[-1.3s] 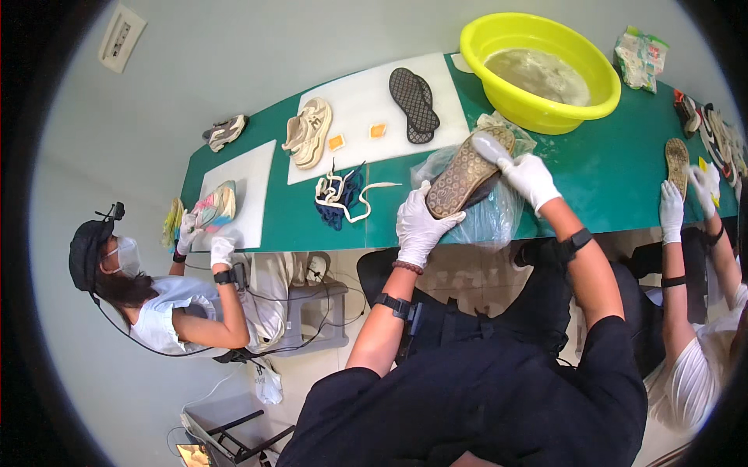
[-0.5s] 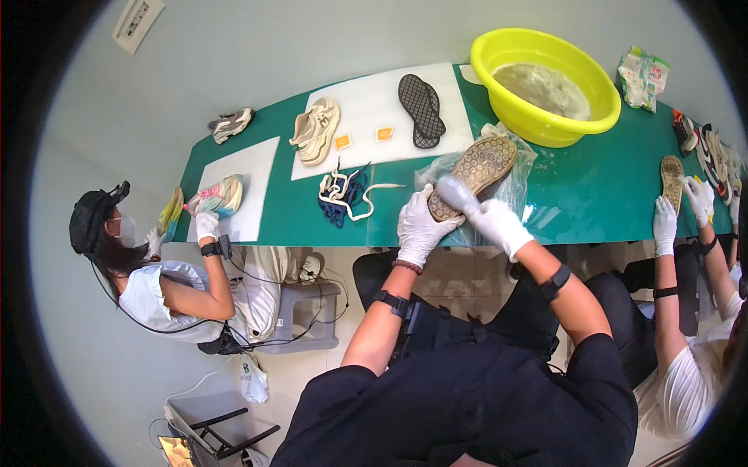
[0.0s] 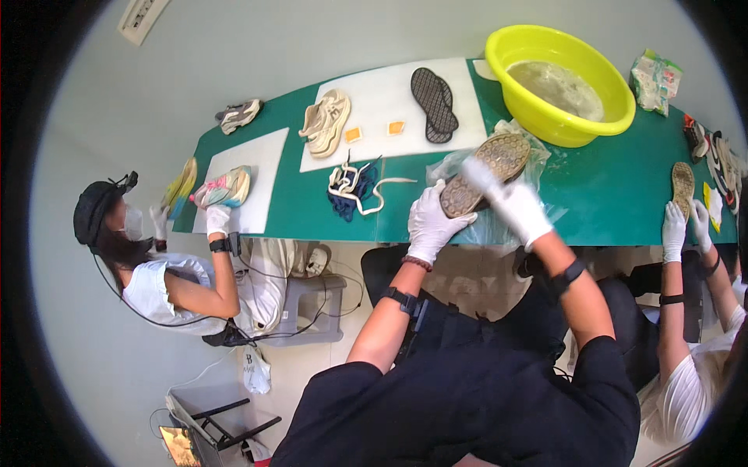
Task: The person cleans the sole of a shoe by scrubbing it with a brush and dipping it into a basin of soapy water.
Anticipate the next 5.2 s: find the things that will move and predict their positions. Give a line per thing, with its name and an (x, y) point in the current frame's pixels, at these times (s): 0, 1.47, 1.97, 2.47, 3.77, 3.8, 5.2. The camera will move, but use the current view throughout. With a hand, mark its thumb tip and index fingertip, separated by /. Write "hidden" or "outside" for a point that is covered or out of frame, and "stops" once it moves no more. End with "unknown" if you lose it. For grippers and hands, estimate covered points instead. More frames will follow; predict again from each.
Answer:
white scrub brush: (483, 179) (468, 215) (468, 198) (484, 183) (539, 142) (538, 142) (493, 177)
right hand: (486, 185)/(501, 208) (475, 225)/(489, 236) (478, 204)/(492, 220) (494, 191)/(507, 204) (542, 149)/(551, 163) (541, 148)/(550, 162) (498, 188)/(507, 207)

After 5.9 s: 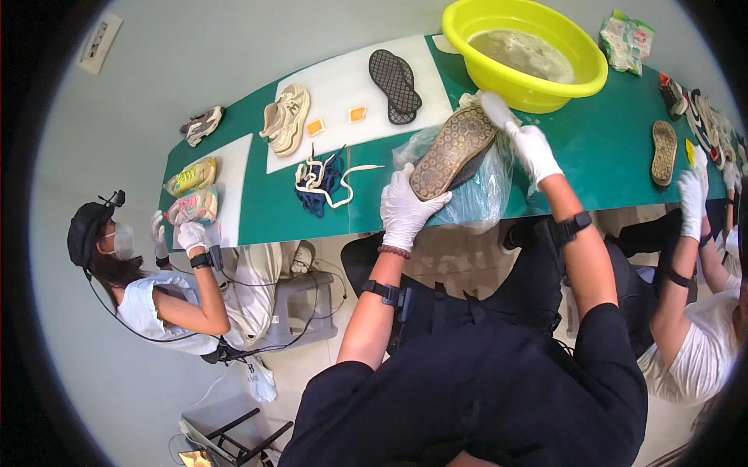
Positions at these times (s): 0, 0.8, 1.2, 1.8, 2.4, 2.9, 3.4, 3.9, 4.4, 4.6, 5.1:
white scrub brush: (500, 116) (451, 161) (458, 149) (443, 158) (461, 143) (480, 129) (486, 116) (491, 110) (499, 114) (449, 166) (453, 162)
right hand: (504, 121)/(511, 146) (458, 172)/(471, 191) (466, 153)/(475, 172) (451, 163)/(463, 187) (477, 143)/(481, 166) (491, 135)/(495, 159) (496, 127)/(498, 147) (498, 120)/(502, 142) (505, 124)/(510, 144) (468, 159)/(476, 176) (466, 165)/(474, 190)

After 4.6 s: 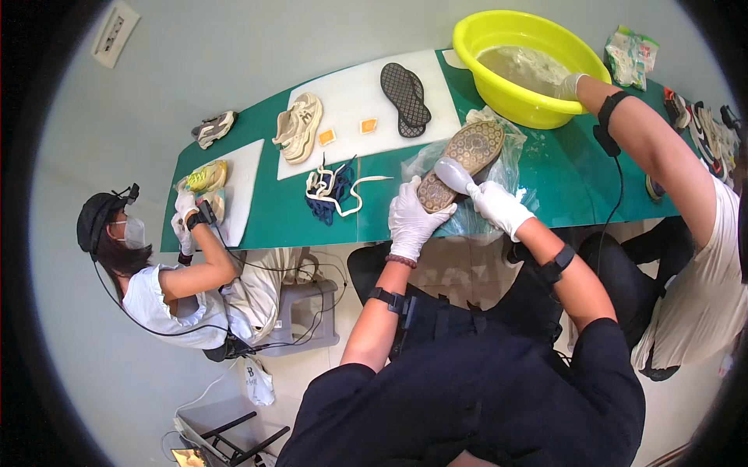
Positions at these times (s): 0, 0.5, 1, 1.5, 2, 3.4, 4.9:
white scrub brush: (458, 179) (462, 175) (522, 162) (530, 165) (528, 163) (464, 176) (480, 156)
right hand: (476, 173)/(485, 189) (474, 178)/(482, 203) (528, 185)/(532, 201) (532, 195)/(537, 202) (531, 195)/(539, 205) (489, 183)/(490, 185) (491, 165)/(484, 142)

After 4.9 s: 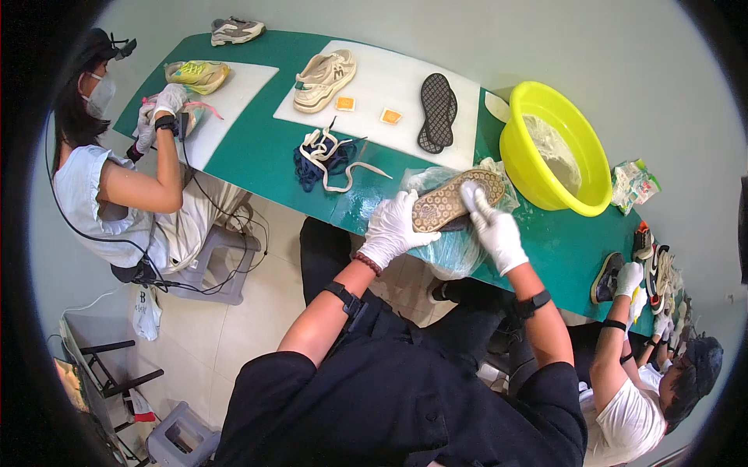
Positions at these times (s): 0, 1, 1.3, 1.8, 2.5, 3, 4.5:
white scrub brush: (471, 197) (468, 187) (481, 188) (492, 177) (498, 189) (502, 188) (434, 205)
right hand: (476, 211)/(480, 188) (469, 202)/(474, 183) (480, 197)/(482, 180) (492, 190)/(498, 174) (495, 201)/(503, 189) (500, 196)/(509, 186) (431, 225)/(439, 199)

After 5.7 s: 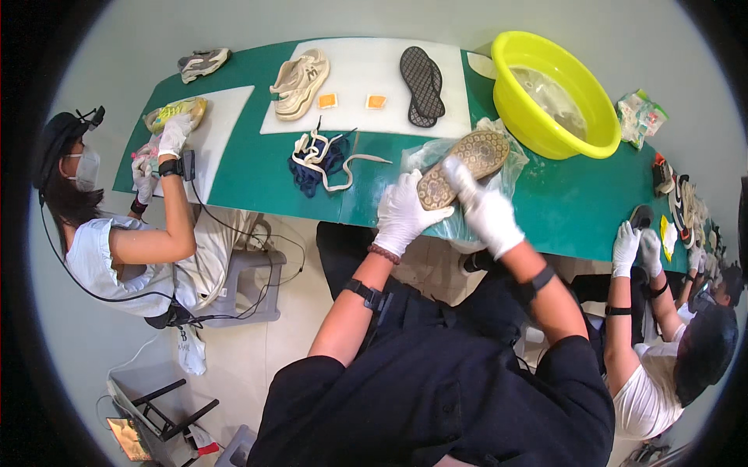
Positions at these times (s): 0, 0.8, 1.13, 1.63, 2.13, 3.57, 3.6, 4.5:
white scrub brush: (457, 175) (471, 166) (460, 175) (477, 163) (494, 151) (473, 154) (480, 150) (473, 155)
right hand: (465, 190)/(452, 166) (471, 182)/(466, 157) (462, 194)/(454, 168) (484, 170)/(486, 149) (494, 161)/(499, 144) (490, 166)/(478, 147) (493, 168)/(476, 146) (486, 169)/(487, 166)

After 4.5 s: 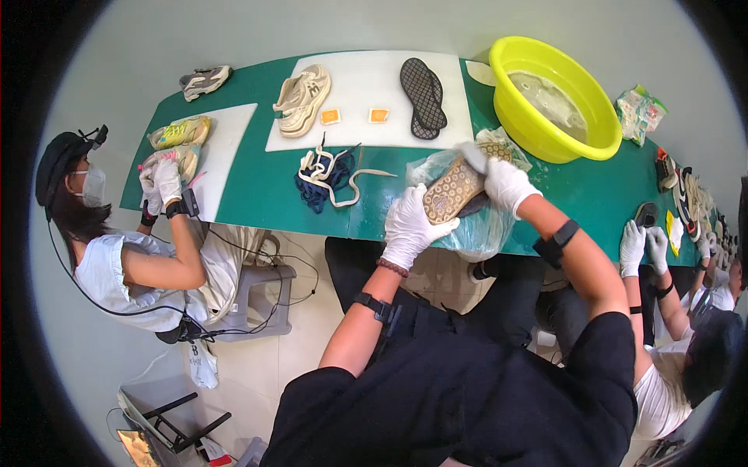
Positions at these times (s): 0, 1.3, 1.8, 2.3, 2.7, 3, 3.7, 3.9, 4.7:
white scrub brush: (477, 160) (511, 147) (454, 188) (461, 177) (472, 163) (448, 194) (492, 175) (519, 179) (521, 178)
right hand: (490, 174)/(491, 170) (514, 171)/(513, 168) (472, 204)/(474, 200) (476, 194)/(477, 193) (489, 181)/(488, 179) (467, 213)/(467, 208) (500, 195)/(501, 185) (511, 194)/(505, 184) (515, 196)/(511, 198)

